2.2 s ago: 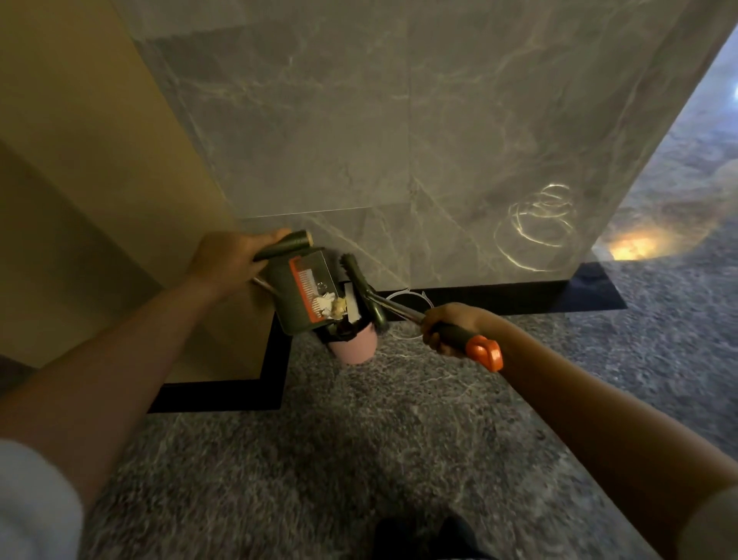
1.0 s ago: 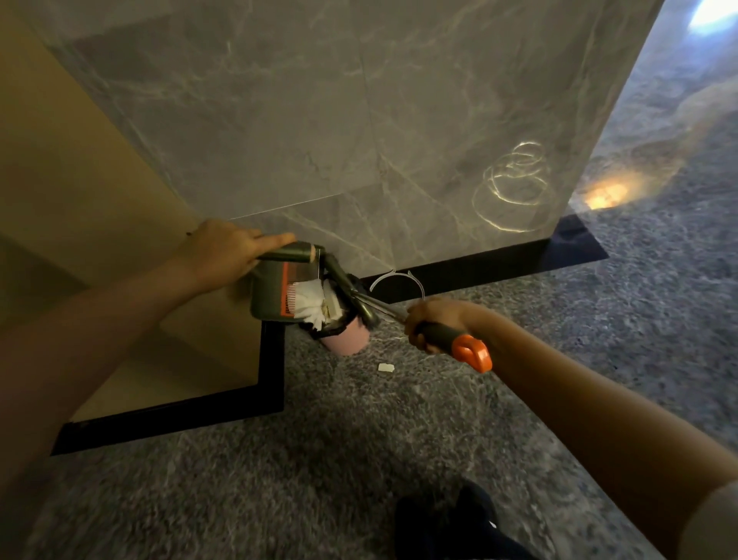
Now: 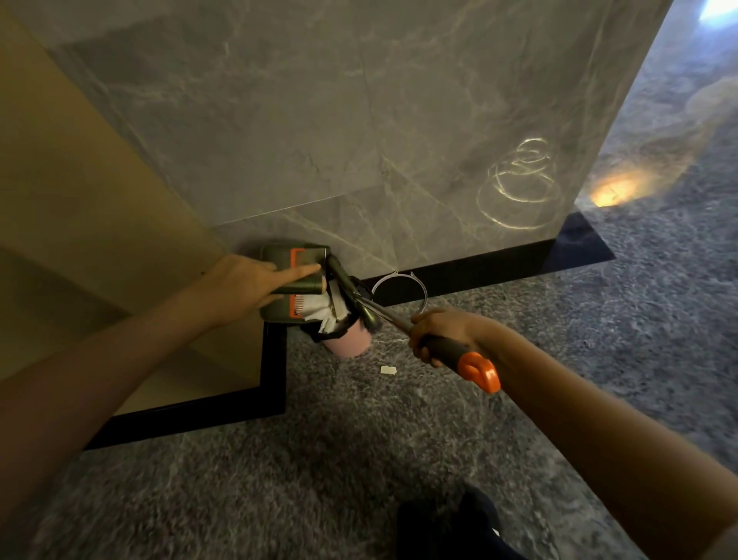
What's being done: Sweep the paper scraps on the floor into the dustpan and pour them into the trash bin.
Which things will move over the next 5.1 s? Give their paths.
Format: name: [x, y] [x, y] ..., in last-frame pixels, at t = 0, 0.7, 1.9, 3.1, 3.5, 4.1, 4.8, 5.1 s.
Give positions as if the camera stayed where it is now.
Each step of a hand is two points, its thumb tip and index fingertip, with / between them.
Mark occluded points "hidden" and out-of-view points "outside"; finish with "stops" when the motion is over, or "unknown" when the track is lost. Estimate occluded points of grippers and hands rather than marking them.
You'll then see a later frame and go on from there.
green long-handled dustpan with orange comb: [295, 283] [288, 285] [271, 286] [265, 344] [274, 340] [263, 405] [327, 490] [344, 543]
broom with orange-tipped handle: [404, 326] [401, 328] [406, 328] [423, 322] [394, 327] [370, 333] [404, 365] [461, 417]
left hand: [282, 296]/[321, 263] [276, 290]/[287, 252] [226, 263]/[236, 227] [82, 261]/[73, 244] [83, 259]/[78, 245] [25, 321]/[23, 316] [200, 420]/[172, 402] [248, 451]/[240, 409]
right hand: [411, 340]/[403, 328] [408, 342]/[402, 330] [418, 350]/[409, 329] [457, 346]/[422, 311] [413, 354]/[395, 317] [388, 364]/[374, 332] [452, 421]/[415, 368] [506, 496]/[469, 421]

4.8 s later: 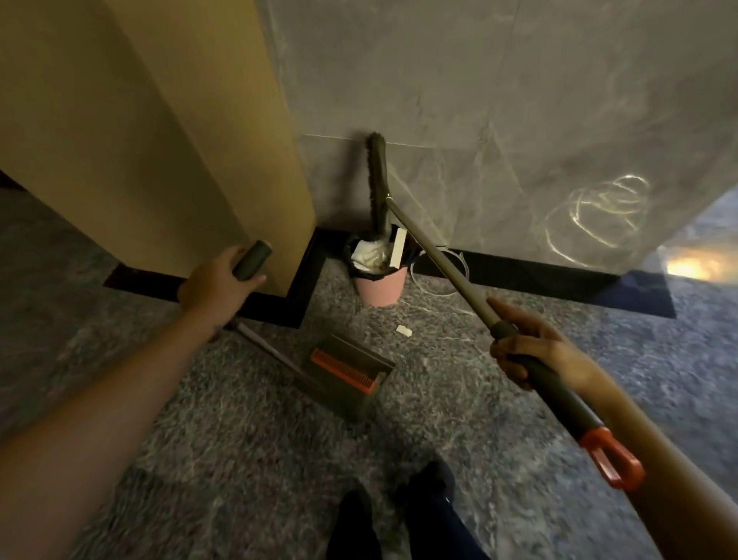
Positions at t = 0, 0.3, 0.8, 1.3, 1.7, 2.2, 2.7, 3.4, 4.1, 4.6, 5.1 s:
green long-handled dustpan with orange comb: [345, 376] [343, 424] [363, 378] [367, 332] [341, 342] [322, 343] [275, 305] [326, 220] [316, 229] [319, 264] [336, 199]
broom with orange-tipped handle: [467, 291] [504, 352] [526, 390] [451, 380] [423, 412] [443, 414] [436, 389] [460, 357] [462, 380] [458, 385] [480, 396]
small white paper scrap: [404, 330] [404, 330] [404, 330] [404, 330] hidden hidden hidden hidden [355, 260] [357, 248] [359, 236]
left hand: [267, 271]/[247, 248] [293, 316]/[296, 281] [324, 302]/[323, 274] [334, 271]/[339, 244] [334, 268]/[340, 241] [308, 281]/[315, 237] [214, 217]/[221, 158] [328, 285]/[392, 306] [287, 193]/[321, 140] [220, 142]/[224, 69] [333, 179]/[393, 182]
right hand: [497, 350]/[472, 301] [522, 428]/[508, 360] [525, 432]/[528, 394] [449, 418]/[448, 404] [453, 463]/[443, 421] [451, 460]/[446, 454] [453, 404]/[448, 405] [477, 384]/[474, 378] [473, 402]/[474, 398] [477, 404]/[477, 406] [496, 421]/[497, 419]

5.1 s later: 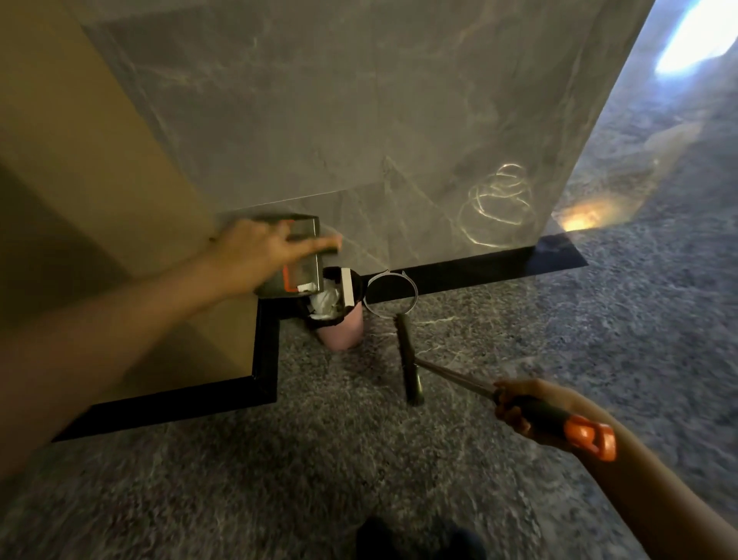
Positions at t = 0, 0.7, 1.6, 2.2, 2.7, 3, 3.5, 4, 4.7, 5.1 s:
green long-handled dustpan with orange comb: [288, 260] [281, 288] [281, 290] [288, 376] [424, 408] [471, 359] [478, 245] [501, 175] [507, 168] [505, 166]
broom with orange-tipped handle: [473, 384] [455, 397] [456, 396] [460, 378] [522, 354] [570, 319] [570, 221] [570, 162] [572, 120] [566, 100]
small white paper scrap: [306, 288] [312, 308] hidden hidden hidden hidden hidden hidden hidden hidden
left hand: [278, 243]/[335, 230] [258, 259]/[296, 222] [260, 256]/[311, 241] [148, 263]/[153, 198] [331, 291]/[342, 244] [405, 252]/[409, 211] [454, 181]/[440, 158] [483, 144]/[468, 128] [487, 141]/[473, 127] [486, 136]/[472, 123]
right hand: [495, 401]/[495, 398] [476, 411]/[475, 411] [476, 404]/[475, 410] [478, 387]/[478, 393] [543, 338]/[547, 342] [588, 294]/[596, 296] [589, 189]/[598, 185] [583, 130]/[588, 120] [584, 82]/[599, 75] [569, 66]/[578, 36]

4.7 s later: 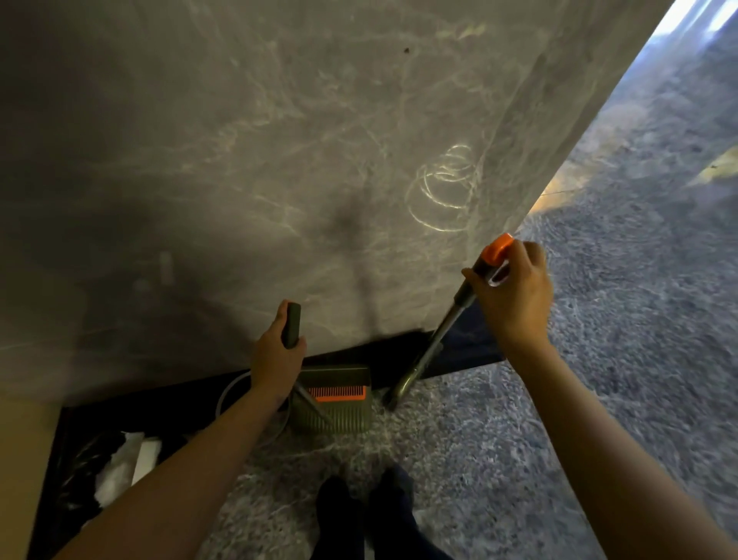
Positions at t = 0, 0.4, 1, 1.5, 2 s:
green long-handled dustpan with orange comb: [332, 398] [329, 394] [326, 372] [326, 369] [321, 359]
broom with orange-tipped handle: [447, 322] [433, 298] [418, 297] [368, 303] [359, 290]
left hand: [303, 335]/[282, 298] [302, 323]/[282, 289] [300, 305]/[276, 277] [301, 313]/[277, 284] [303, 307]/[280, 278]
right hand: [465, 271]/[493, 259] [439, 236]/[456, 180] [415, 206]/[422, 160] [386, 210]/[401, 179] [320, 210]/[327, 198]

